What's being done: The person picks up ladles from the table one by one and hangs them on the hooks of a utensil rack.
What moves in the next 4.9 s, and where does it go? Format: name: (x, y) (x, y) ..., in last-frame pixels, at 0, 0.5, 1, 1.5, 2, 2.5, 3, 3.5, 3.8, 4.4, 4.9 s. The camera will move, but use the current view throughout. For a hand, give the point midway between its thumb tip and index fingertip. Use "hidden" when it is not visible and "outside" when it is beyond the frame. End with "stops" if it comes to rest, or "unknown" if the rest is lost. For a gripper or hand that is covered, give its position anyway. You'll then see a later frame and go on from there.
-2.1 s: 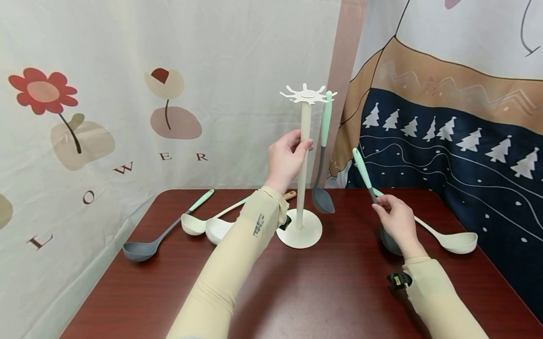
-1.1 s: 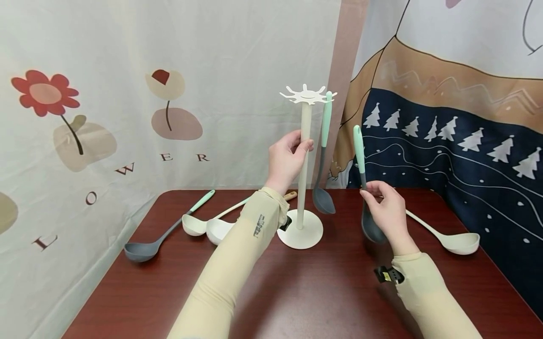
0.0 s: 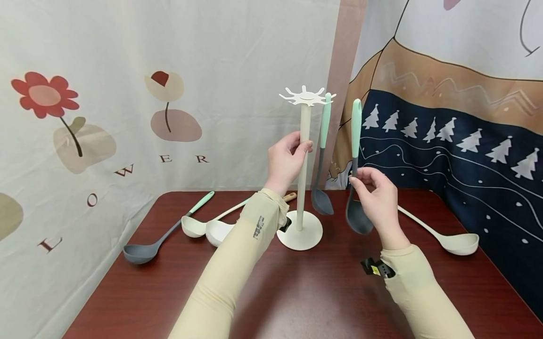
gray ladle with mint handle: (356, 168) (347, 164) (339, 164) (335, 165) (329, 166) (327, 167) (327, 168) (329, 167) (328, 166) (330, 154) (330, 154)
right hand: (347, 176) (337, 173) (330, 173) (326, 174) (322, 176) (320, 176) (319, 177) (319, 177) (318, 177) (330, 183) (348, 190)

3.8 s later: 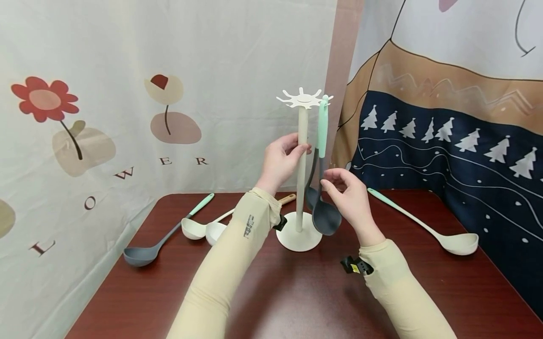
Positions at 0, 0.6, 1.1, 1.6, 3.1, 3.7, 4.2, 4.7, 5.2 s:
gray ladle with mint handle: (322, 168) (322, 152) stops
right hand: (317, 178) (328, 184) (347, 191) (371, 195) (395, 203) (399, 211) (405, 217) (411, 222) (407, 216)

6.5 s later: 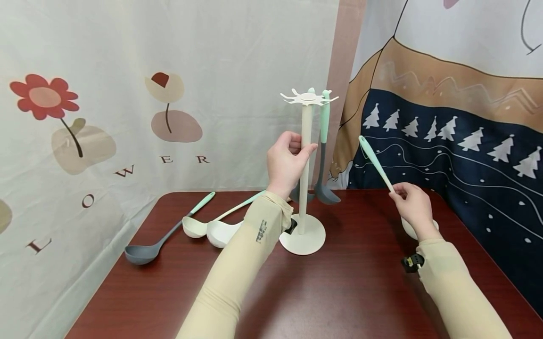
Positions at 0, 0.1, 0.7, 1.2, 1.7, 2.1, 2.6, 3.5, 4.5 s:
cream ladle with mint handle: (395, 194) (391, 191) (378, 179) (370, 170) (359, 163) (353, 163) (342, 165) (328, 165) (324, 163)
right hand: (386, 192) (383, 190) (372, 182) (363, 176) (352, 173) (344, 173) (335, 176) (321, 177) (335, 141)

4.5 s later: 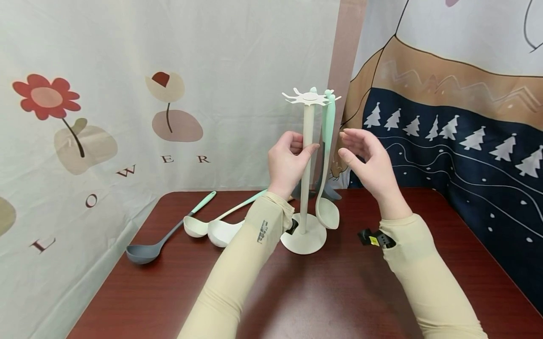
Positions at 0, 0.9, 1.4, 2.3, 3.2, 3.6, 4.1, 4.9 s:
left hand: (305, 143) (305, 143) (305, 142) (292, 147) (274, 183) (269, 194) (266, 202) (258, 211)
right hand: (336, 140) (333, 94) (324, 90) stops

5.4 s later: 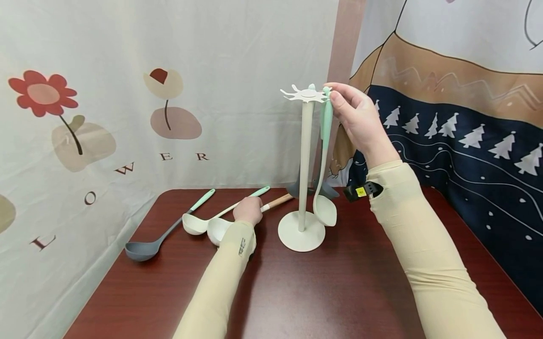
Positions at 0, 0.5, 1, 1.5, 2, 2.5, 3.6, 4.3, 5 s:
white ladle with wooden handle: (250, 215) (253, 205) (259, 193) (263, 184) (263, 173) (265, 156) (274, 148) (279, 150) (281, 151)
left hand: (252, 213) (251, 203) (255, 190) (256, 185) (256, 175) (259, 159) (268, 152) (273, 155) (267, 156)

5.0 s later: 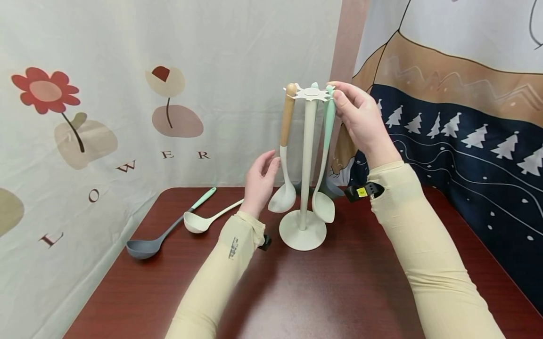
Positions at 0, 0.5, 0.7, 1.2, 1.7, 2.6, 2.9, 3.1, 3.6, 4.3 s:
left hand: (269, 155) (258, 161) (255, 164) (249, 173) (246, 182) (237, 199) (233, 206) (229, 208) (224, 212) (229, 202)

